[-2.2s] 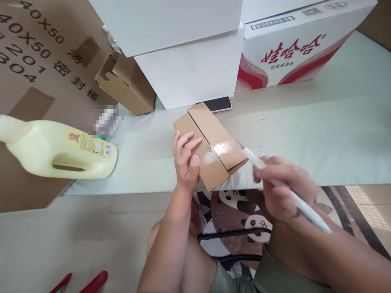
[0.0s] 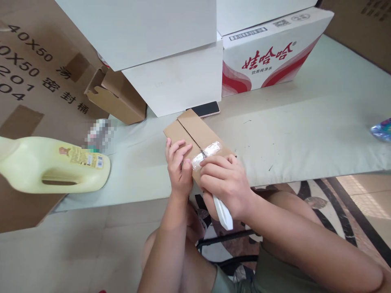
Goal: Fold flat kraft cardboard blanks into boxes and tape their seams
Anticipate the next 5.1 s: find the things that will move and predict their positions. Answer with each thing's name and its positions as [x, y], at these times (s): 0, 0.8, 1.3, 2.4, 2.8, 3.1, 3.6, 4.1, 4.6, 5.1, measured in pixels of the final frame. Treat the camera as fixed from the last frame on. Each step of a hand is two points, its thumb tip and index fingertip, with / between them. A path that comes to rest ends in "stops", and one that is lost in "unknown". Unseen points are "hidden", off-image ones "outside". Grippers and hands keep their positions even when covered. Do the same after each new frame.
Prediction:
kraft cardboard box: [199, 146] [199, 149] [198, 149] [190, 152] [183, 147] [186, 147] [190, 146] stops
white utility knife: [218, 199] [244, 200] [270, 203] [239, 138] stops
left hand: [186, 158]/[193, 147] [184, 159]/[190, 146] [183, 160]/[189, 147] [172, 157]/[175, 148] [134, 157]/[155, 152] [138, 155]/[159, 153] [154, 155]/[155, 151] [149, 153]/[153, 151] [153, 152]/[157, 151] [155, 152]/[158, 150]
right hand: [204, 185]/[206, 192] [227, 191]/[223, 203] [251, 190]/[245, 198] [221, 149]/[214, 154] [222, 150]/[215, 148] [225, 146]/[219, 142] [212, 163]/[223, 132] [215, 161]/[217, 145] [221, 157]/[219, 146] [222, 157]/[220, 146]

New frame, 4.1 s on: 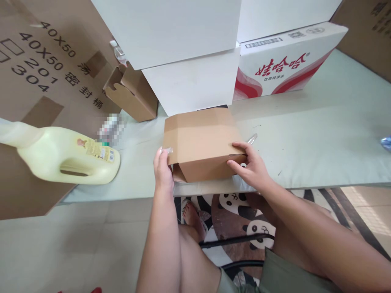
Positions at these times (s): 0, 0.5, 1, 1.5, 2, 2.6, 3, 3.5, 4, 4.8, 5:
left hand: [165, 148]/[167, 147] [169, 148]/[171, 148] [170, 148]/[171, 147] [168, 148]/[169, 147] [167, 149]/[168, 146] [164, 148]/[171, 149] [166, 149]/[170, 149] [168, 150]/[170, 151] [160, 147]/[171, 148] [168, 149]/[172, 145] [180, 152]/[175, 143]
right hand: [229, 160]/[231, 145] [235, 157]/[233, 147] [235, 157]/[233, 147] [235, 157]/[233, 147] [235, 157]/[233, 147] [237, 157]/[234, 147] [236, 157]/[234, 147] [236, 157]/[234, 147] [236, 156]/[235, 145] [237, 154]/[242, 140] [236, 153]/[244, 137]

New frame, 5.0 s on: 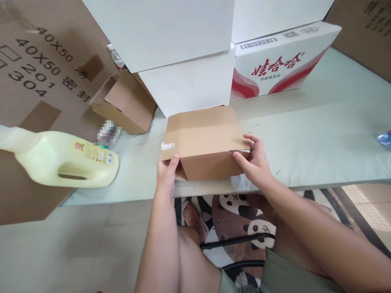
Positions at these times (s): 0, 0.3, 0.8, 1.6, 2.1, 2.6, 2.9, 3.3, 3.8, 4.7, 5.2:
kraft cardboard box: [205, 143] [206, 144] [205, 146] [210, 172] [203, 155] [195, 144] [249, 129] outside [339, 47] stops
kraft cardboard box: [125, 103] [125, 103] [125, 103] [125, 103] [125, 103] [125, 103] [125, 103] [125, 103] [125, 103] [137, 109] [198, 155]
left hand: [178, 154]/[173, 145] [179, 154]/[176, 148] [176, 159]/[179, 151] unknown
right hand: [233, 154]/[241, 138] [235, 152]/[242, 137] [237, 153]/[243, 138] [267, 152]/[266, 145] [251, 158]/[258, 141] [242, 148]/[244, 157] [289, 144]/[291, 152] outside [276, 117]/[275, 113] [135, 116]/[132, 106] [211, 157]/[211, 146]

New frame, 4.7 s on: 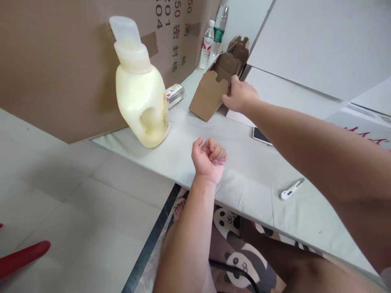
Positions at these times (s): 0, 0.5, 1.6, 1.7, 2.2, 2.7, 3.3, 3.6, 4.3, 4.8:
white utility knife: [292, 190] [292, 190] [292, 190] [292, 190] [292, 190] [292, 190] [292, 190] [295, 185] [316, 177] outside
kraft cardboard box: [211, 91] [275, 172] [268, 185] [257, 180] [263, 150] [274, 164] [237, 175] [239, 177] [256, 190] [258, 191]
left hand: [202, 137]/[209, 153] [223, 139]/[232, 136] [270, 156]/[269, 151] [260, 151]/[261, 145] [245, 144]/[246, 156] [272, 197]/[265, 202] [256, 148]/[245, 141] [257, 148]/[245, 142] [267, 156]/[257, 149] [270, 156]/[260, 150]
right hand: [224, 98]/[225, 88] [342, 192]/[342, 181] [343, 216]/[323, 198] [352, 207]/[328, 187] [327, 220]/[321, 188] [351, 214]/[334, 191] [318, 199]/[299, 183] [293, 195]/[289, 190] [329, 195]/[322, 178] outside

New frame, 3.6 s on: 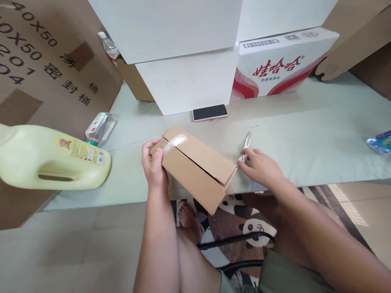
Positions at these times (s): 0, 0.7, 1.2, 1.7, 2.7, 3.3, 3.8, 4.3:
white utility knife: [246, 146] [244, 136] [271, 162] [223, 173] [221, 174] [222, 175] [256, 147] [271, 149]
kraft cardboard box: [194, 168] [209, 173] [212, 172] [207, 173] [205, 172] [204, 170] [201, 168] [225, 171]
left hand: [162, 148]/[157, 145] [173, 150]/[171, 145] [178, 147]/[176, 144] [178, 149]/[176, 144] [177, 150]/[176, 145] [177, 149]/[173, 145] [160, 144]/[161, 143] [190, 145]/[187, 140]
right hand: [239, 160]/[240, 155] [247, 152]/[239, 137] [257, 170]/[258, 161] [212, 188]/[206, 173] [216, 179]/[206, 173] [216, 175]/[206, 173] [248, 152]/[246, 148] [273, 153]/[255, 139]

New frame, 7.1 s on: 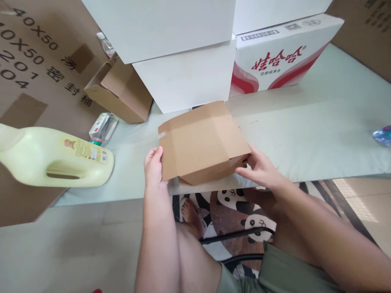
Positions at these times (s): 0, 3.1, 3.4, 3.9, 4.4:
kraft cardboard box: [203, 144] [216, 181] [214, 148] [252, 127] hidden
left hand: [162, 144]/[162, 151] [166, 146]/[181, 150] [169, 144]/[170, 143] [146, 149]/[154, 144] [159, 148]/[167, 147]
right hand: [235, 166]/[230, 145] [245, 147]/[243, 149] [280, 124]/[251, 136] [297, 135]/[296, 136] unknown

